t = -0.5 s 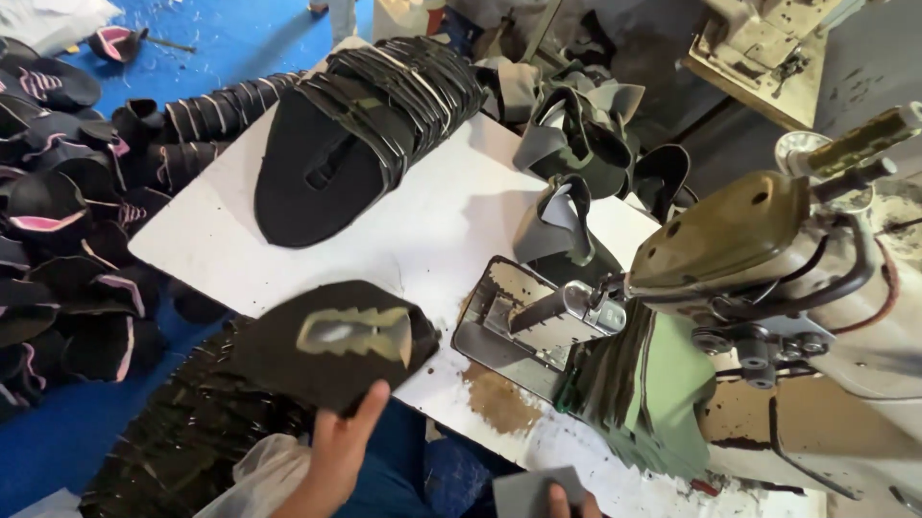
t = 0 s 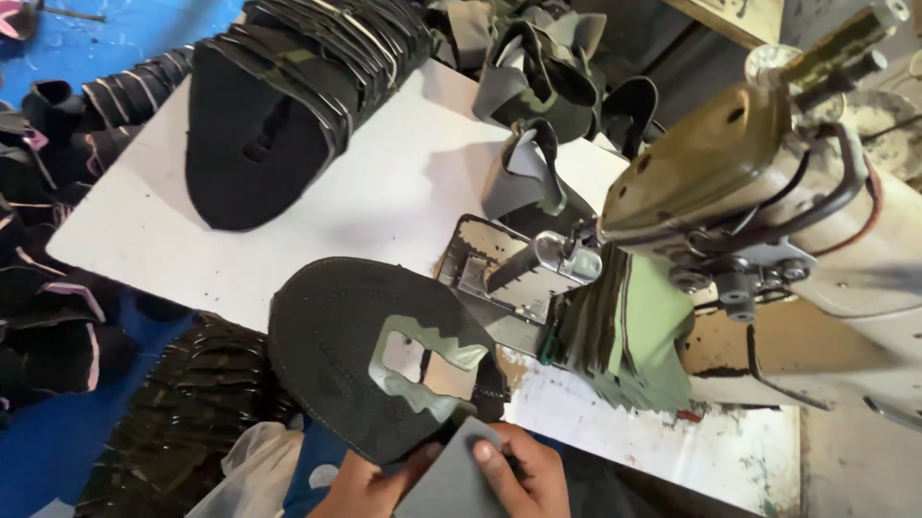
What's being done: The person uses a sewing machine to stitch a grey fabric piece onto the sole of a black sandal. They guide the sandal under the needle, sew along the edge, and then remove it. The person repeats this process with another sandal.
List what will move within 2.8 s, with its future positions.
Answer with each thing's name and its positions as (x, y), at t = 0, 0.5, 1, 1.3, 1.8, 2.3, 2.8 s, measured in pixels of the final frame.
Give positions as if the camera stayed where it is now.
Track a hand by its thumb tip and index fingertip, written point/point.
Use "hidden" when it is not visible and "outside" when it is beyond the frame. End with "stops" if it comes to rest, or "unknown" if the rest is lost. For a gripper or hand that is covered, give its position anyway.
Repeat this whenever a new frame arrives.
black sandal upper with green trim: (377, 353) (403, 364) (400, 371) (413, 373) (432, 377) (460, 315) (548, 213)
grey fabric piece: (454, 482) (457, 494) (464, 504) (469, 511) (486, 517) (509, 446) (486, 307)
left hand: (432, 457)/(434, 422) (420, 474)/(432, 431) (454, 481)/(462, 447) (453, 491)/(456, 451) (478, 492)/(482, 456) (508, 401)/(512, 368) (534, 278)/(546, 266)
right hand: (483, 450)/(473, 444) (486, 445)/(490, 454) (482, 456)/(493, 465) (487, 463)/(501, 444) (499, 466)/(514, 450) (511, 387)/(518, 371) (534, 323)/(555, 290)

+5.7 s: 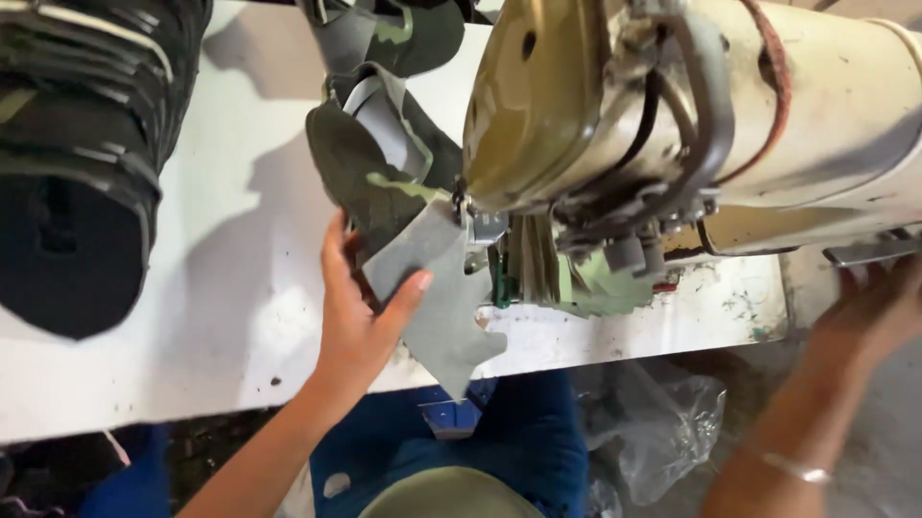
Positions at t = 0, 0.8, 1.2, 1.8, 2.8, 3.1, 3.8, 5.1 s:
black sandal upper with green trim: (363, 180) (357, 221) (354, 216) (353, 207) (364, 237) (349, 230) (368, 192) (364, 213)
grey fabric piece: (439, 295) (440, 274) (436, 290) (433, 281) (441, 308) (434, 293) (415, 295) (410, 242)
black sandal upper with grey lining: (396, 122) (396, 122) (396, 122) (378, 58) (407, 147) stops
left hand: (422, 275)/(379, 229) (436, 313)/(449, 271) (411, 298)/(414, 273) (317, 153)/(320, 140) (411, 355)/(454, 310) (412, 341)/(453, 303) (393, 307)/(430, 265) (443, 315)/(451, 286)

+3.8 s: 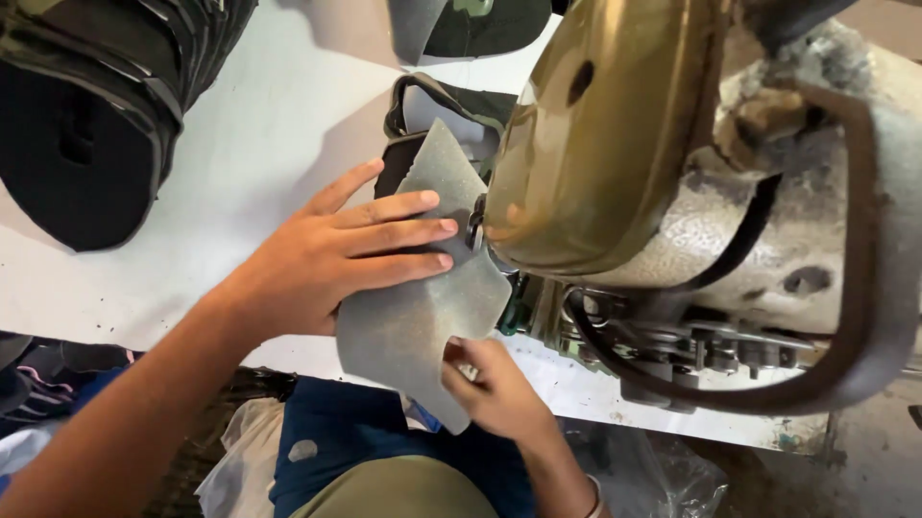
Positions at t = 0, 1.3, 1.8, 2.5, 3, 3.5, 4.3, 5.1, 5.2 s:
black sandal upper with green trim: (399, 161) (388, 184) (396, 154) hidden hidden hidden (362, 250) (371, 220) (368, 219)
grey fabric piece: (425, 288) (432, 229) (423, 206) (404, 218) (410, 184) (401, 253) (429, 225) (437, 208) (439, 194)
left hand: (392, 301)/(443, 266) (442, 329)/(458, 301) (425, 295)/(442, 276) (430, 324)/(450, 287) (446, 286)/(467, 247) (413, 340)/(431, 307) (467, 325)/(483, 287) (436, 305)/(450, 276) (437, 295)/(450, 267)
right hand: (450, 365)/(451, 341) (459, 309)/(453, 314) (376, 335)/(358, 312) (422, 353)/(405, 340) (433, 319)/(416, 289) (447, 340)/(453, 298) (470, 320)/(487, 300) (441, 313)/(444, 268) (439, 307)/(435, 265)

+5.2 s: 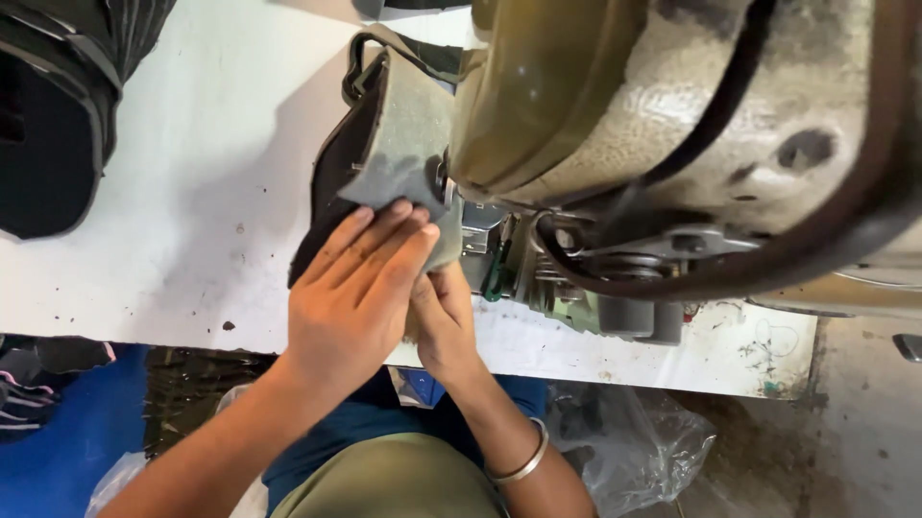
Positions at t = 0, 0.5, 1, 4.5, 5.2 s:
black sandal upper with green trim: (334, 180) (303, 188) (328, 141) (392, 63) (392, 63)
grey fabric piece: (411, 151) (421, 112) (397, 110) (385, 69) (385, 69)
left hand: (411, 257)/(422, 225) (404, 220)/(414, 208) (416, 210)/(416, 195) (417, 212)/(395, 133) (425, 318)/(337, 201)
right hand: (418, 274)/(413, 232) (376, 256)/(359, 241) (391, 260)/(374, 241) outside outside

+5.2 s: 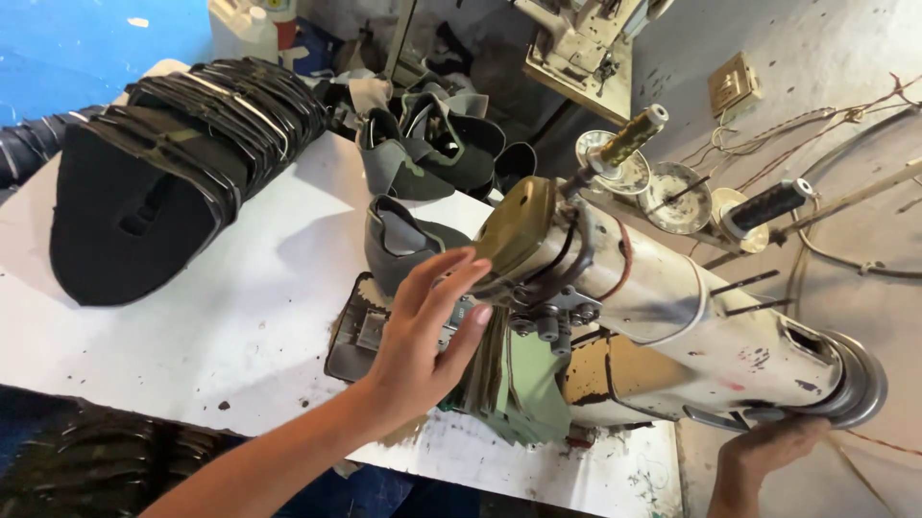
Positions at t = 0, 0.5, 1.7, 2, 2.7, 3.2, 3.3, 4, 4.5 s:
sewing machine handwheel: (853, 381) (872, 396) (878, 404) stops
left hand: (484, 312)/(483, 265) (538, 283)/(537, 278) (415, 460)/(428, 429) (375, 439)/(392, 426) (352, 423)/(367, 404) (355, 426)/(369, 411) (355, 429)/(369, 416) (347, 481)/(367, 464) (427, 461)/(442, 427)
right hand: (822, 423)/(820, 393) (823, 430)/(814, 394) (425, 474)/(420, 473) (549, 395)/(548, 373) (602, 337)/(603, 336) (599, 334)/(599, 332) (598, 332)/(597, 330) (422, 448)/(428, 398) (422, 488)/(411, 471)

